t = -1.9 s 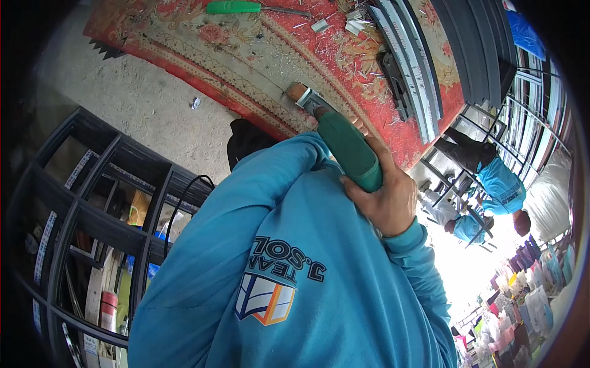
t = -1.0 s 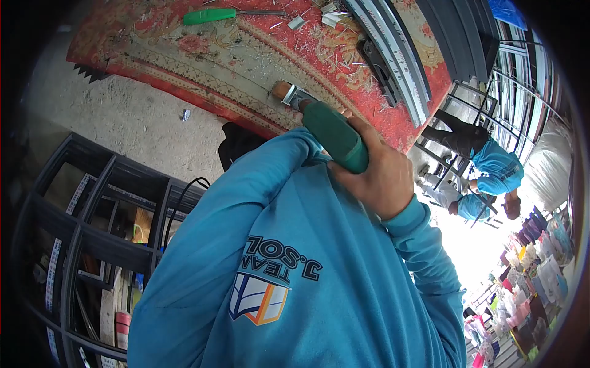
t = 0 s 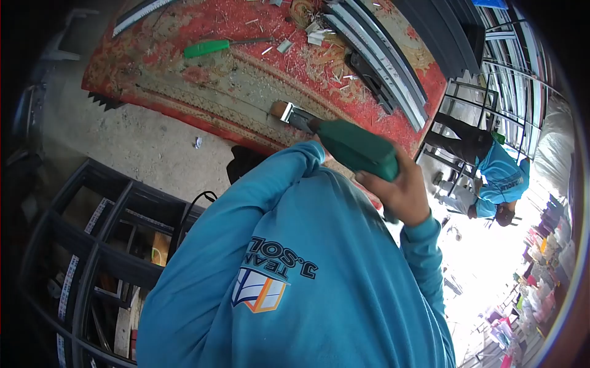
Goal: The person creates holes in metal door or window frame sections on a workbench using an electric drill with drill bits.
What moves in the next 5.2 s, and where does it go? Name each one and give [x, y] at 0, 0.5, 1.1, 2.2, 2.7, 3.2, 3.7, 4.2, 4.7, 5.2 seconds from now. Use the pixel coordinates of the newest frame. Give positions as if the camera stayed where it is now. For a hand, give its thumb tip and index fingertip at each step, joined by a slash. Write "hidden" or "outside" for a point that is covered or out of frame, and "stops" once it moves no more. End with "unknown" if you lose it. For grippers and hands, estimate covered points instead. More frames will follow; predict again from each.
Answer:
green electric drill: [357, 149] [444, 190] [431, 176] [414, 133] [420, 178] [410, 203] [406, 214] [416, 199] [412, 191] [411, 193]
dark gray metal frame section: [336, 139] [357, 135] outside [392, 1] stops
dark gray metal frame section: hidden outside outside outside outside [328, 134] [330, 137] [323, 127] [315, 124] [316, 125]
left hand: [344, 164]/[350, 146] [349, 152]/[357, 130] [247, 13]/outside outside outside [309, 143]/[323, 121] [342, 154]/[356, 133] [345, 157]/[351, 140] stops
right hand: [361, 179]/[370, 144] [447, 214]/[445, 203] [434, 186]/[434, 185] [415, 145]/[422, 142] [419, 186]/[425, 185] [409, 211]/[413, 207] [406, 225]/[404, 221] [415, 214]/[423, 200] [412, 206]/[420, 192] [411, 208]/[419, 194]

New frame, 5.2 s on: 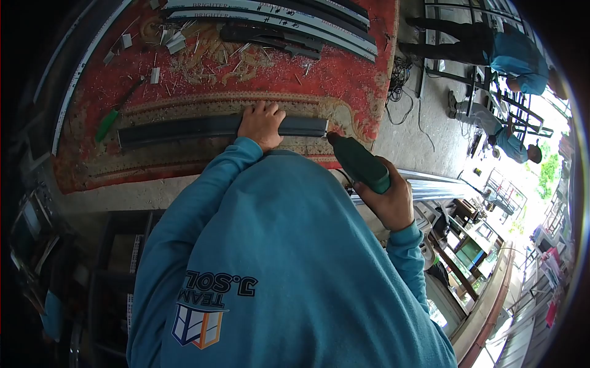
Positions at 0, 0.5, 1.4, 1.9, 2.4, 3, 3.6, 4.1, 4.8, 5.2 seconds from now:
green electric drill: [360, 163] [358, 162] [366, 151] [362, 148] [348, 153] [361, 157] [354, 153] [355, 152] [345, 165] [344, 167]
right hand: [360, 186]/[377, 157] [360, 186]/[375, 158] [370, 173]/[377, 153] [368, 169]/[376, 145] [356, 180]/[362, 143] [362, 180]/[378, 152] [355, 176]/[370, 149] [357, 174]/[370, 147] [346, 192]/[365, 156] [345, 195]/[363, 158]

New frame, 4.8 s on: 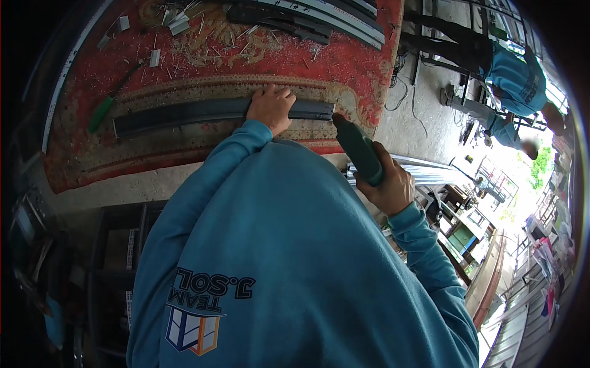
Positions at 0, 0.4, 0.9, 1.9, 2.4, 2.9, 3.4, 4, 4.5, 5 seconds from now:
green electric drill: [359, 150] [357, 152] [383, 116] [386, 185] [386, 191] [251, 172] [203, 156] [202, 154] [196, 152] [168, 137]
dark gray metal frame section: [224, 109] [225, 109] [232, 108] [247, 107] [301, 114] [289, 105] [285, 105] [285, 105] [289, 105] [275, 101]
left hand: [287, 120]/[289, 99] [288, 118]/[289, 99] [287, 118]/[290, 96] [206, 126]/[203, 96] [283, 124]/[282, 101] [271, 113]/[270, 95] [270, 110]/[270, 97] [271, 109]/[270, 98] [271, 111]/[270, 98] [278, 104]/[275, 90]
right hand: [360, 177]/[377, 142] [359, 180]/[375, 143] [389, 120]/[390, 116] [388, 203]/[393, 182] [388, 215]/[396, 188] [261, 211]/[283, 154] [210, 191]/[223, 135] [208, 187]/[222, 134] [202, 183]/[214, 128] [176, 163]/[179, 114]

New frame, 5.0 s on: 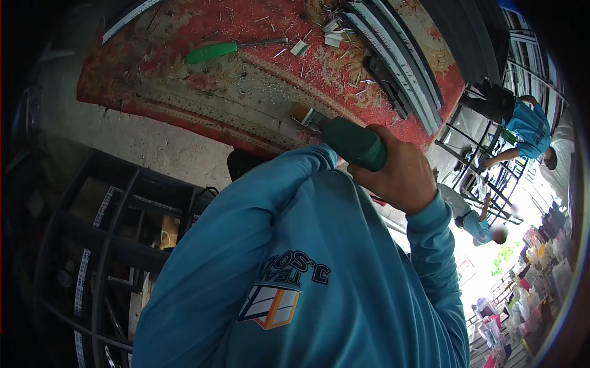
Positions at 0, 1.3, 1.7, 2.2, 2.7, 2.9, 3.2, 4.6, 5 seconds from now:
green electric drill: [352, 143] [345, 160] [353, 156] [360, 156] [359, 155] [358, 154] [358, 151] [368, 141] [391, 163]
right hand: [359, 168]/[369, 134] [349, 189]/[362, 146] [355, 178]/[371, 149] [359, 183]/[378, 150] [358, 181]/[376, 148] [357, 181]/[375, 148] [357, 176]/[374, 141] [370, 159]/[380, 141] [392, 189]/[405, 160]

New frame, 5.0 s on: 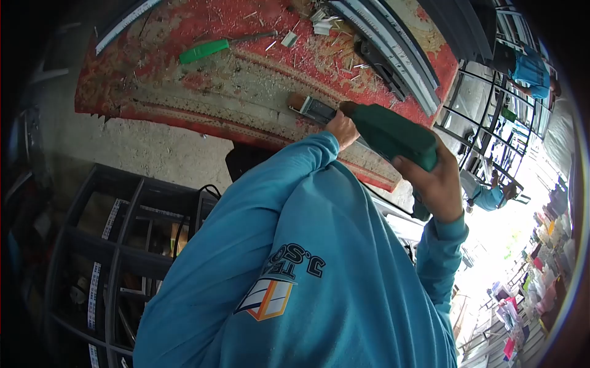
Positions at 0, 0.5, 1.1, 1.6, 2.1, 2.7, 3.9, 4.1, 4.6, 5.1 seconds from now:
green electric drill: [392, 135] [454, 202] [451, 215] [425, 174] [418, 139] [411, 129] [408, 149] [407, 157] [425, 214] [416, 220]
dark gray metal frame section: [355, 132] [357, 130] [355, 56] outside outside outside stops
dark gray metal frame section: hidden hidden hidden hidden hidden hidden hidden hidden [361, 114] [339, 124]
left hand: [357, 132]/[361, 121] [355, 144]/[358, 118] [318, 85]/[300, 89] [156, 22]/[139, 17] [162, 8]/[152, 2] unknown
right hand: [396, 161]/[405, 132] [457, 225]/[454, 215] [456, 225]/[449, 221] [428, 186]/[427, 181] [419, 154]/[422, 149] [413, 141]/[417, 134] [407, 162]/[415, 150] [406, 171]/[411, 160] [423, 220]/[420, 218] [413, 230]/[416, 224]

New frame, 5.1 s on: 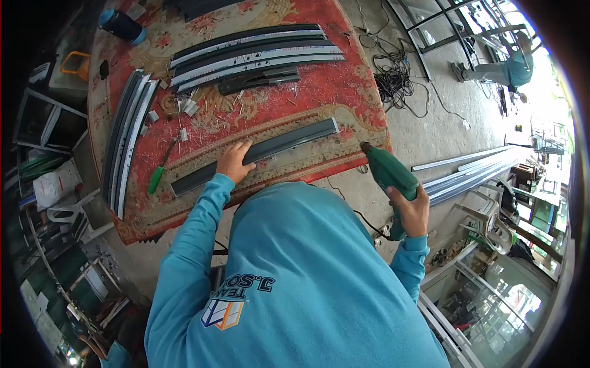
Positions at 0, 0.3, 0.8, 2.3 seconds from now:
green electric drill: [391, 173] [372, 151] [357, 134] [353, 127]
left hand: [254, 165]/[251, 141] [282, 156]/[275, 126] [298, 149]/[291, 132] [296, 148]/[291, 133]
right hand: [391, 189]/[401, 177] [374, 167]/[389, 146] [361, 150]/[372, 127] [359, 142]/[367, 119]

